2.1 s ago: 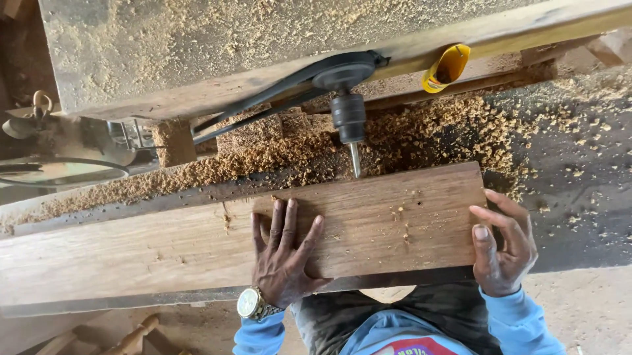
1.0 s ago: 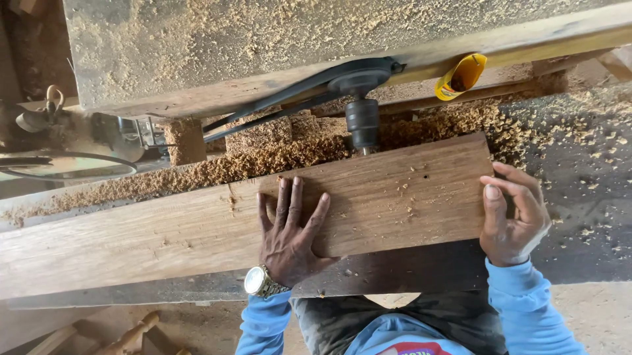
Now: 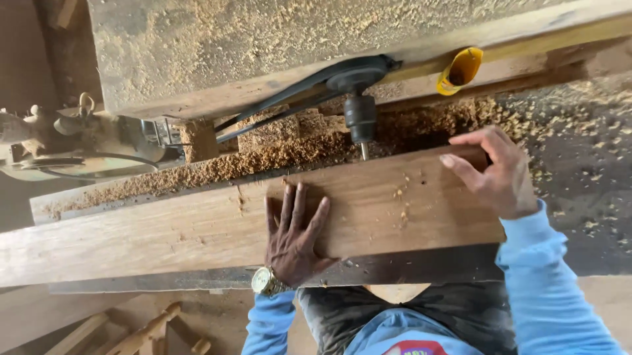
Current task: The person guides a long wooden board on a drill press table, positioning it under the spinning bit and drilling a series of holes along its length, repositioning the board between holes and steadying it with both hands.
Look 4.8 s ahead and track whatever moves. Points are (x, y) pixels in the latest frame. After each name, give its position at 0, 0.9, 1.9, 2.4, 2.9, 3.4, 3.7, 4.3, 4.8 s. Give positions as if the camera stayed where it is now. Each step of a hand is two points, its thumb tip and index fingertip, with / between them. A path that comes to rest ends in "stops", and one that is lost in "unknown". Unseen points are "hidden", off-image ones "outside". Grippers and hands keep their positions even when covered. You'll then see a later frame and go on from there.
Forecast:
long wooden board: (244, 226) (245, 221) (244, 226) (241, 223) (238, 222) (242, 202) (239, 215) (241, 230) (244, 226)
left hand: (338, 261)/(325, 196) (334, 282)/(326, 235) (327, 268)/(328, 241) (333, 268)/(327, 231) (340, 265)/(327, 215) (345, 248)/(327, 191) (339, 262)/(323, 208) (321, 266)/(325, 245) (321, 273)/(323, 254)
right hand: (446, 155)/(458, 139) (453, 220)/(464, 195) (459, 226)/(466, 203) (466, 213)/(471, 186) (469, 194)/(474, 177) (455, 156)/(465, 123) (448, 171)/(461, 146) (449, 210)/(463, 187) (445, 212)/(460, 191)

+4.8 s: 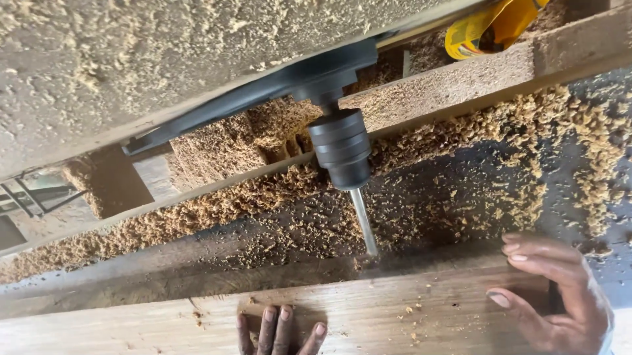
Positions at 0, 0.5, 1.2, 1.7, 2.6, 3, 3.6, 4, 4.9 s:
long wooden board: (205, 330) (204, 333) (203, 331) (205, 333) outside outside outside (205, 344) (202, 339)
left hand: (321, 330)/(320, 319) (318, 330)/(318, 318) (320, 329)/(318, 319) (327, 352)/(323, 316) outside/(313, 326) outside/(315, 327) outside/(313, 330) outside/(314, 324) outside/(312, 322)
right hand: (492, 290)/(517, 261) (495, 287)/(521, 257) (496, 289)/(521, 256) (514, 301)/(541, 253) outside/(575, 323) outside/(571, 330) outside/(568, 329) outside/(577, 320) outside/(594, 316)

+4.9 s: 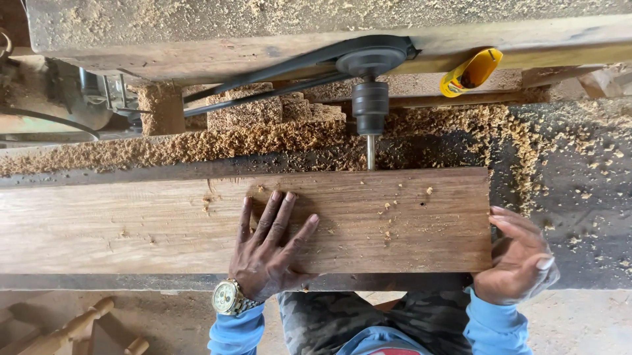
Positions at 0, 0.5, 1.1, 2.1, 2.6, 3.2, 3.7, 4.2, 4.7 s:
long wooden board: (216, 226) (215, 225) (214, 225) (209, 224) (209, 224) (205, 239) (205, 268) (205, 280) (209, 259)
left hand: (316, 282)/(316, 216) (316, 280)/(315, 214) (321, 276)/(317, 211) (317, 278)/(316, 209) (315, 271)/(316, 204) (322, 270)/(313, 212) (332, 300)/(320, 247) (334, 305)/(321, 251) (334, 296)/(322, 234)
right hand: (548, 257)/(501, 235) (556, 257)/(502, 232) (562, 254)/(503, 229) (578, 246)/(512, 221) (581, 240)/(513, 210) (518, 179)/(520, 167) (461, 178)/(463, 170) (461, 185)/(467, 172) (458, 181)/(464, 170)

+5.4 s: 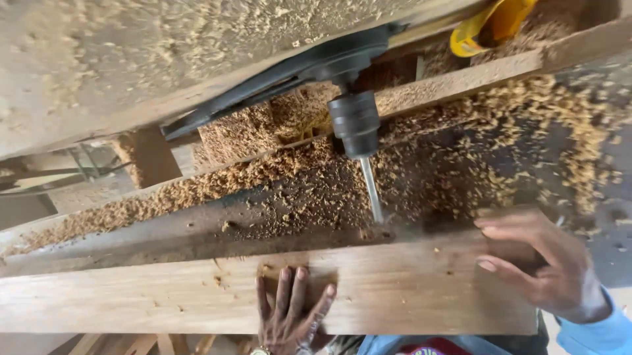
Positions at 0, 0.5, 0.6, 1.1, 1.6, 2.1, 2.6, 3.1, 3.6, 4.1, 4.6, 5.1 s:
long wooden board: (223, 295) (214, 296) (214, 293) (211, 282) (207, 293) (203, 295) (200, 295) (198, 295) (199, 292) (197, 292) (200, 296) (210, 314)
left hand: (334, 332)/(329, 287) (334, 335)/(326, 300) (332, 333)/(327, 298) (343, 332)/(338, 293) (338, 325)/(337, 292) (334, 320)/(335, 293) (333, 315)/(333, 292) (329, 312)/(334, 287) (346, 328)/(334, 279) (347, 296)/(332, 264) (358, 306)/(334, 254) (366, 308)/(345, 263)
right hand: (483, 263)/(493, 229) (484, 270)/(489, 234) (482, 266)/(486, 229) (469, 262)/(479, 237) (478, 257)/(484, 231) (470, 267)/(478, 242) (472, 260)/(474, 230) (478, 248)/(478, 221) (482, 231)/(476, 208) (479, 209)/(482, 182) (474, 169)/(485, 150) (458, 222)/(481, 170)

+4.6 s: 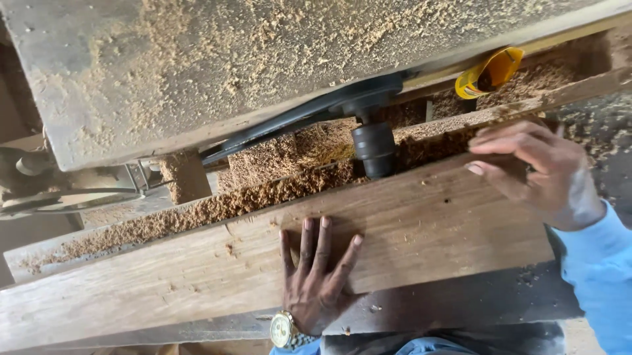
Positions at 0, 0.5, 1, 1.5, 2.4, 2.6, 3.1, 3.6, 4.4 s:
long wooden board: (236, 268) (246, 280) (248, 270) (237, 263) (232, 284) (234, 286) (238, 279) (234, 274) (231, 278)
left hand: (373, 296)/(356, 237) (381, 295)/(367, 239) (377, 309)/(368, 250) (375, 292)/(365, 234) (359, 311)/(350, 260) (348, 323)/(351, 272) (340, 327)/(343, 301) (337, 320)/(340, 305) (342, 320)/(341, 306)
right hand: (477, 166)/(484, 150) (465, 202)/(482, 158) (468, 222)/(483, 181) (468, 184)/(479, 147) (468, 209)/(474, 186) (475, 224)/(485, 192) (483, 251)/(486, 228) (481, 244)/(482, 224) (482, 239)/(479, 224)

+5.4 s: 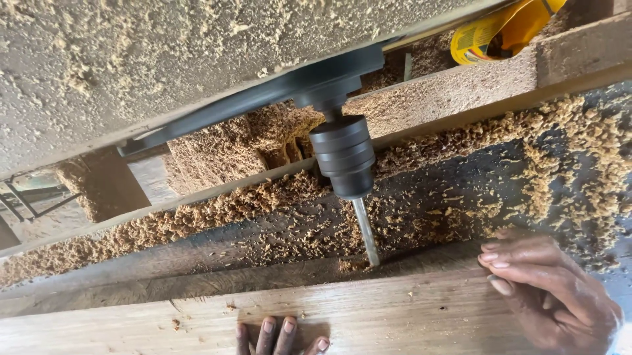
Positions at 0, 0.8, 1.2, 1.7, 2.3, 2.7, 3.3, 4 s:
long wooden board: (186, 330) (190, 342) (202, 335) outside outside (185, 340) (181, 352) (177, 350)
left hand: (326, 343)/(322, 335) (341, 352)/(330, 318) (343, 342)/(331, 314) (350, 349)/(334, 324) (345, 343)/(328, 317) (337, 343)/(314, 309) (338, 343)/(313, 314) (340, 340)/(315, 315)
right hand: (498, 279)/(498, 265) (518, 259)/(520, 256) outside/(612, 296) (602, 347)/(569, 301) (590, 316)/(568, 292) (572, 283)/(553, 281) (579, 287)/(558, 284) (594, 279)/(569, 279)

